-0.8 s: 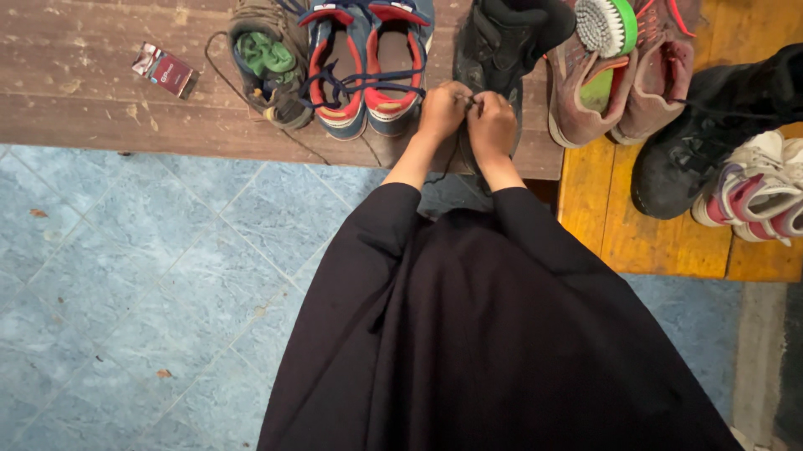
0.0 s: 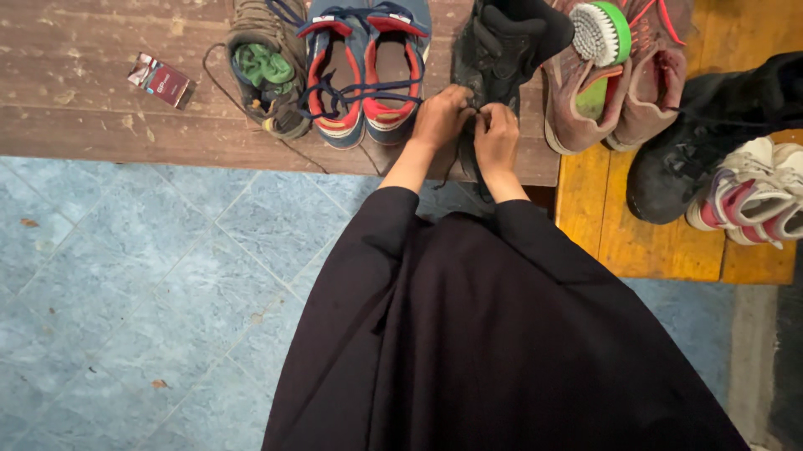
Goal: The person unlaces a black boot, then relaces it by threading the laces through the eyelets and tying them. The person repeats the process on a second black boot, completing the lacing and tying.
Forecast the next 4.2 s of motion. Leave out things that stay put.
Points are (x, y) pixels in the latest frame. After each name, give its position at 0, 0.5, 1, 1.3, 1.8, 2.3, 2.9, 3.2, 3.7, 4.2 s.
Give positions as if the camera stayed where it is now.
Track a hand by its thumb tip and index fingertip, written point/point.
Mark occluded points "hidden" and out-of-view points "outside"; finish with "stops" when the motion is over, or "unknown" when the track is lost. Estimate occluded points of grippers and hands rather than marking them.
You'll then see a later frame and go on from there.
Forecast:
black shoelace: (472, 110) (480, 108) (474, 103) (474, 99) (484, 78) (498, 52) (448, 71) (450, 84) (448, 87) (444, 72)
black boot: (497, 70) (495, 68) (492, 69) (490, 66) (492, 78) (488, 89) (487, 82) (483, 82) (484, 79) (481, 86)
left hand: (468, 112)/(467, 98) (475, 96)/(461, 97) (467, 94)/(460, 95) (470, 80)/(462, 89) unknown
right hand: (481, 117)/(484, 113) (480, 111)/(484, 111) (481, 107)/(482, 104) (476, 111)/(481, 98) (463, 95)/(469, 93) (533, 1)/(529, 14) (477, 126)/(480, 123) (513, 112)/(511, 109) (482, 157)/(486, 155) (491, 125)/(486, 115)

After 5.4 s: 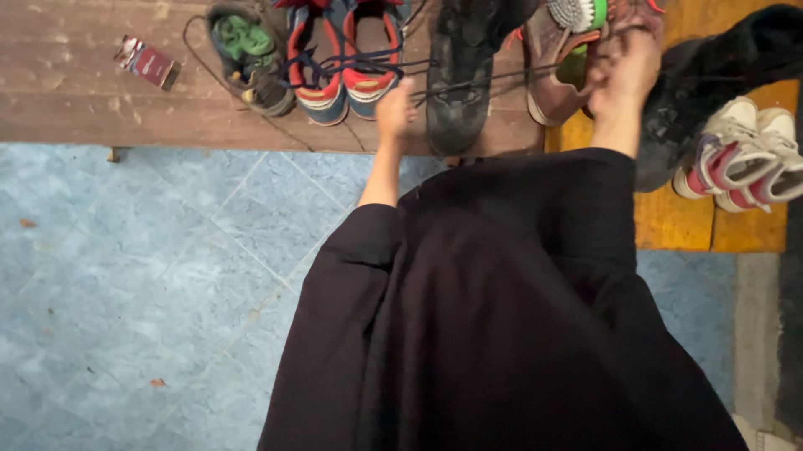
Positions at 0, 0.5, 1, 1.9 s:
black shoelace: (470, 84) (481, 94) (447, 124) (471, 114)
left hand: (410, 79)/(416, 94) (341, 63)/(356, 86) (370, 54)/(368, 52) (474, 112)/(467, 112)
right hand: (636, 24)/(628, 28) outside/(780, 86) (517, 89)/(507, 104) (474, 101)/(473, 100)

